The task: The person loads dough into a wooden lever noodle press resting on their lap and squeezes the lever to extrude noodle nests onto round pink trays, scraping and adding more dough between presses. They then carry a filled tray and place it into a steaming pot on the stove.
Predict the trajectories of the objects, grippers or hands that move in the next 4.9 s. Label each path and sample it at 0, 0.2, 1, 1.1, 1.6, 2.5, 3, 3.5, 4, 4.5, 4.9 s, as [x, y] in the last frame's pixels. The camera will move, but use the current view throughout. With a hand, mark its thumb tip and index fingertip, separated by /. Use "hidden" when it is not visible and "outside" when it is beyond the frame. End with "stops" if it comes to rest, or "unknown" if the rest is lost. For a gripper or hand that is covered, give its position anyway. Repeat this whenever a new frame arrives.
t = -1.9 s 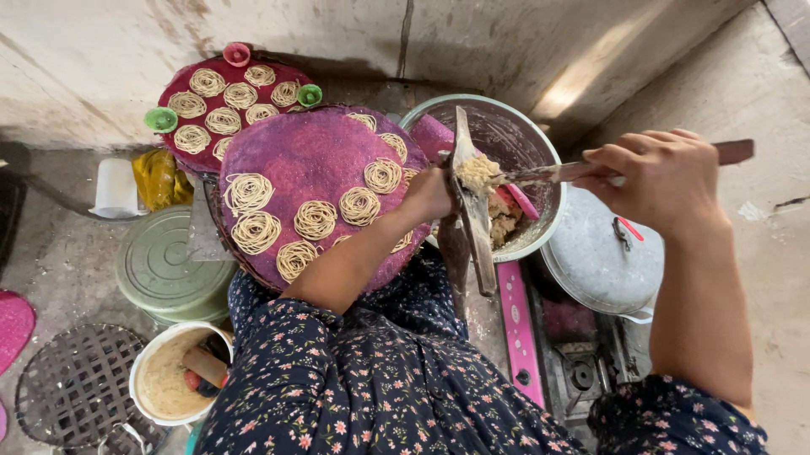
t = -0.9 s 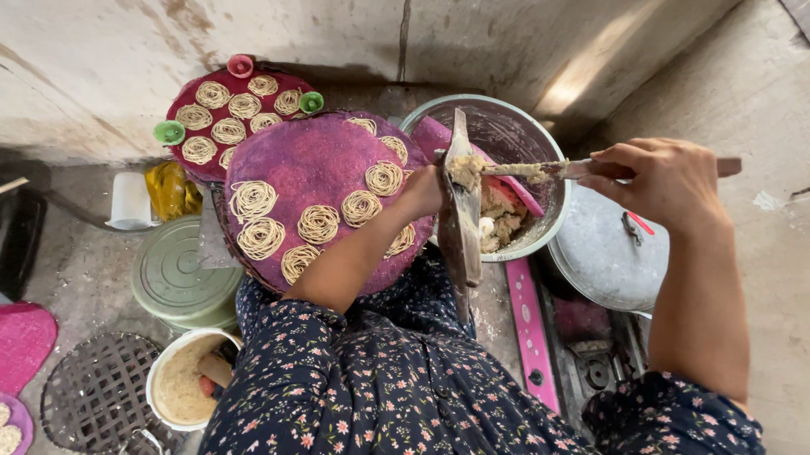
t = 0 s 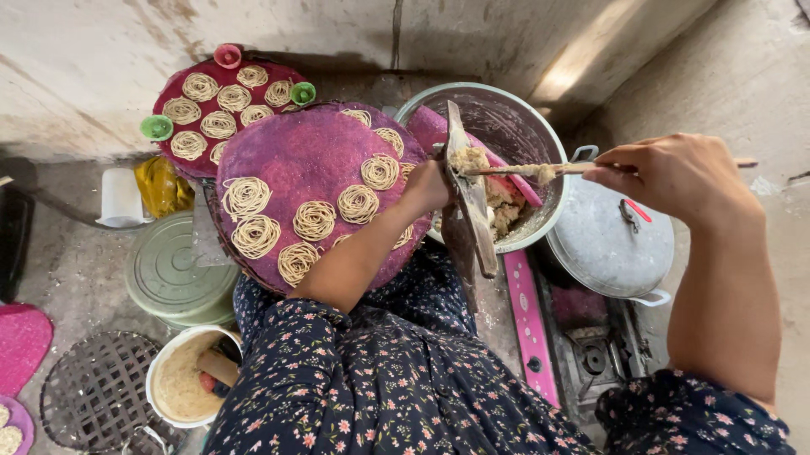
wooden press half with metal cylinder: [466, 179] [475, 190] [471, 172] [480, 174] [462, 163] [454, 161] [374, 125] [331, 132] [170, 154] [124, 245] [237, 224]
wooden press half with white plunger: [457, 243] [459, 245] [465, 235] [470, 230] [464, 231] [472, 232] [442, 233] [437, 199] [358, 166] [373, 194] [315, 167]
wooden spatula: [601, 167] [588, 167] [551, 152] [506, 167] [523, 201] [530, 193] [510, 208] [519, 242] [516, 232] [489, 229] [466, 226]
left hand: [455, 185]/[451, 178] [458, 196]/[454, 194] [455, 178]/[454, 177] [457, 177]/[458, 174] [461, 163]/[455, 159] [451, 158]/[456, 152] [385, 146]/[400, 133] [366, 137]/[372, 119] [227, 143]/[222, 107] [154, 260]/[163, 185] [261, 243]/[250, 217]
right hand: [589, 178]/[605, 164] [565, 178]/[587, 176] [562, 174]/[573, 164] [538, 193]/[549, 182] [528, 213]/[542, 203] [544, 212]/[555, 203] [517, 222]/[524, 212] [526, 252]/[531, 240] [517, 210]/[506, 188] [435, 199]/[343, 201] [313, 214]/[319, 125]

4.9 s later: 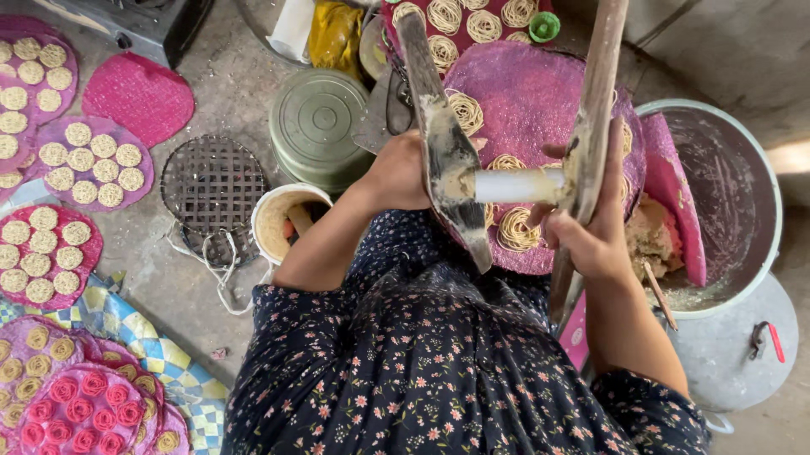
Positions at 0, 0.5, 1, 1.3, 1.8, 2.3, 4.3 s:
wooden press half with metal cylinder: [445, 158] [348, 165] hidden hidden hidden [393, 161] [544, 92]
wooden press half with white plunger: [585, 171] [382, 161] [235, 235] [245, 233] [253, 227] [445, 180] [592, 89]
left hand: [455, 188]/[460, 159] [398, 212]/[391, 171] [291, 241]/[274, 210] [288, 238]/[273, 208] [294, 240]/[277, 201] [435, 212]/[435, 166] outside
right hand: [556, 215]/[613, 129] [402, 260]/[412, 172] [448, 130]/[454, 128] [436, 130]/[448, 126] [578, 166]/[587, 161] [632, 255]/[618, 213] [618, 183]/[598, 157]

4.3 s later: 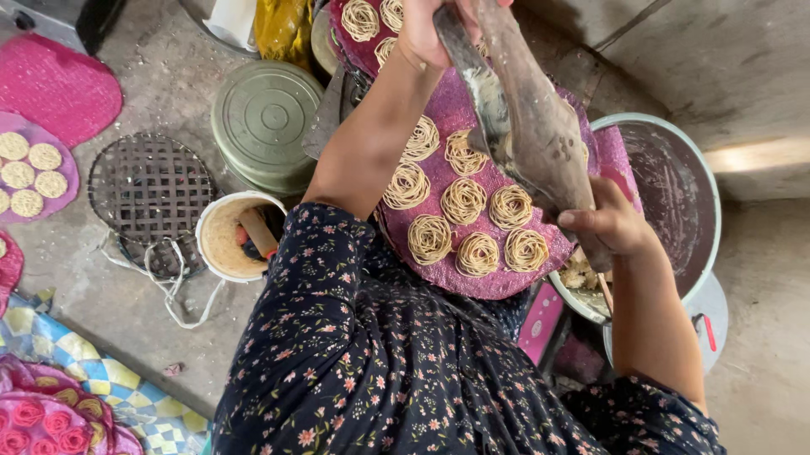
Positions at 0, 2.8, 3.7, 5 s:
wooden press half with metal cylinder: [496, 126] [512, 134] [551, 141] [667, 279]
wooden press half with white plunger: [544, 126] [547, 154] [581, 162] [702, 297]
left hand: outside/[474, 9] outside/[491, 29] [522, 136]/[499, 149] [387, 201]/[383, 187]
right hand: [570, 222]/[552, 189] [565, 232]/[562, 206] [568, 233]/[568, 210] [657, 347]/[635, 321]

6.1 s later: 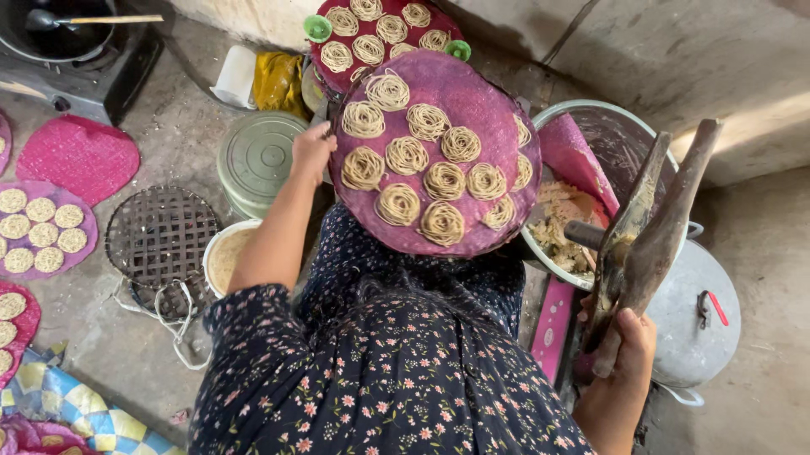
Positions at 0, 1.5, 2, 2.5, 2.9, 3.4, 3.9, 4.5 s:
wooden press half with metal cylinder: [623, 240] [506, 216] [510, 214] [484, 215] [486, 237] [500, 230] [515, 221] [518, 193]
wooden press half with white plunger: [658, 240] [537, 215] [541, 219] [518, 220] [518, 236] [522, 236] [545, 226] [537, 189]
round purple-pink tray: [434, 152] [414, 189] stops
left hand: [337, 136]/[332, 119] [499, 87]/[503, 109] unknown
right hand: [628, 314]/[602, 305] [563, 274]/[542, 278] [568, 290]/[551, 285] [545, 291]/[534, 281] [544, 312]/[533, 291] [539, 303]/[528, 289] [570, 292]/[539, 289] [573, 249]/[543, 266]

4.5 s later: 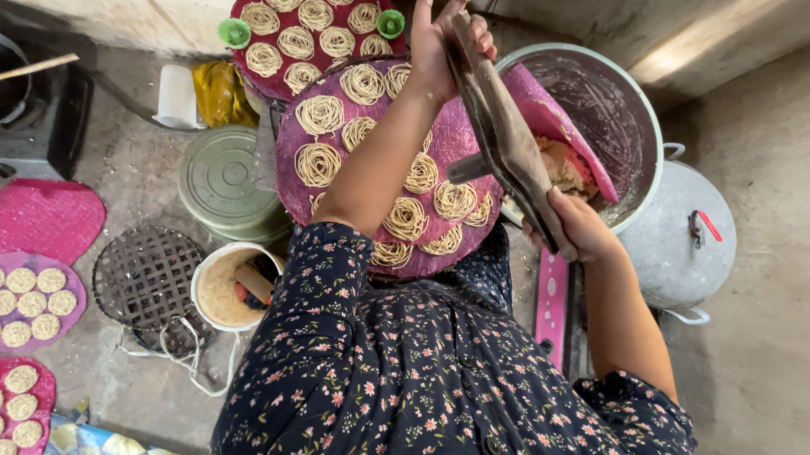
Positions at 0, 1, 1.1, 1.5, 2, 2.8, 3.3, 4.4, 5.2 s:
wooden press half with metal cylinder: [491, 145] [561, 142] [574, 155] [583, 192] [467, 184] [347, 169] [383, 165] [457, 181] [374, 199]
wooden press half with white plunger: [509, 136] [589, 126] [617, 137] [627, 245] [574, 217] [505, 180] [502, 182] [502, 236] [491, 235]
wooden spatula: [567, 216] [567, 216] [567, 216] [567, 216] [567, 216] [575, 211] [558, 198] [624, 191] [568, 204]
left hand: outside/[470, 5] [561, 165]/[559, 122] [566, 172]/[566, 142] [552, 205]/[539, 199] [476, 195]/[487, 159] [400, 184]/[388, 148] [427, 175]/[422, 143] [478, 194]/[479, 168] [434, 216]/[427, 178]
right hand: [555, 188]/[530, 211] [590, 224]/[567, 220] [590, 209]/[583, 203] [576, 241]/[597, 213] unknown

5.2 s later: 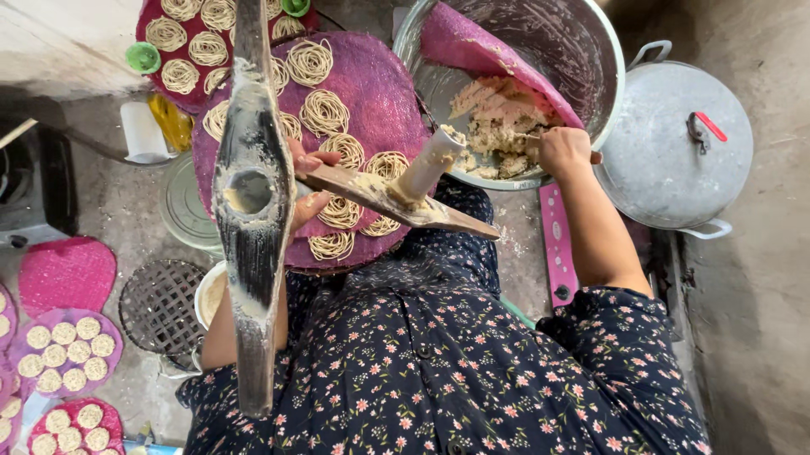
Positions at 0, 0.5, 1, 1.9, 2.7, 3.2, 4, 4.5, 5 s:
wooden press half with metal cylinder: [251, 196] [268, 201] [276, 192] [502, 107] [489, 78] [471, 72] [466, 69] [485, 71] [481, 57]
wooden press half with white plunger: [399, 202] [407, 214] [406, 212] [476, 172] [480, 153] [471, 151] [474, 159] [494, 160] [492, 152]
wooden spatula: [538, 139] [506, 162] [524, 151] [633, 38] [645, 4] outside [657, 51] [551, 105] [540, 103]
left hand: [333, 197]/[305, 159] [341, 207]/[320, 169] [346, 198]/[336, 169] [488, 100]/[491, 86] [479, 80]/[475, 76] [464, 80]/[461, 80] [457, 80]/[454, 70] [477, 80]/[473, 69] [479, 60]/[471, 64]
right hand: [538, 146]/[552, 149] [505, 167]/[518, 167] [541, 161]/[541, 158] [598, 71]/[595, 49] [608, 39]/[623, 6] [656, 3]/outside [633, 64]/[652, 48] [567, 122]/[584, 107] [565, 119]/[582, 108]

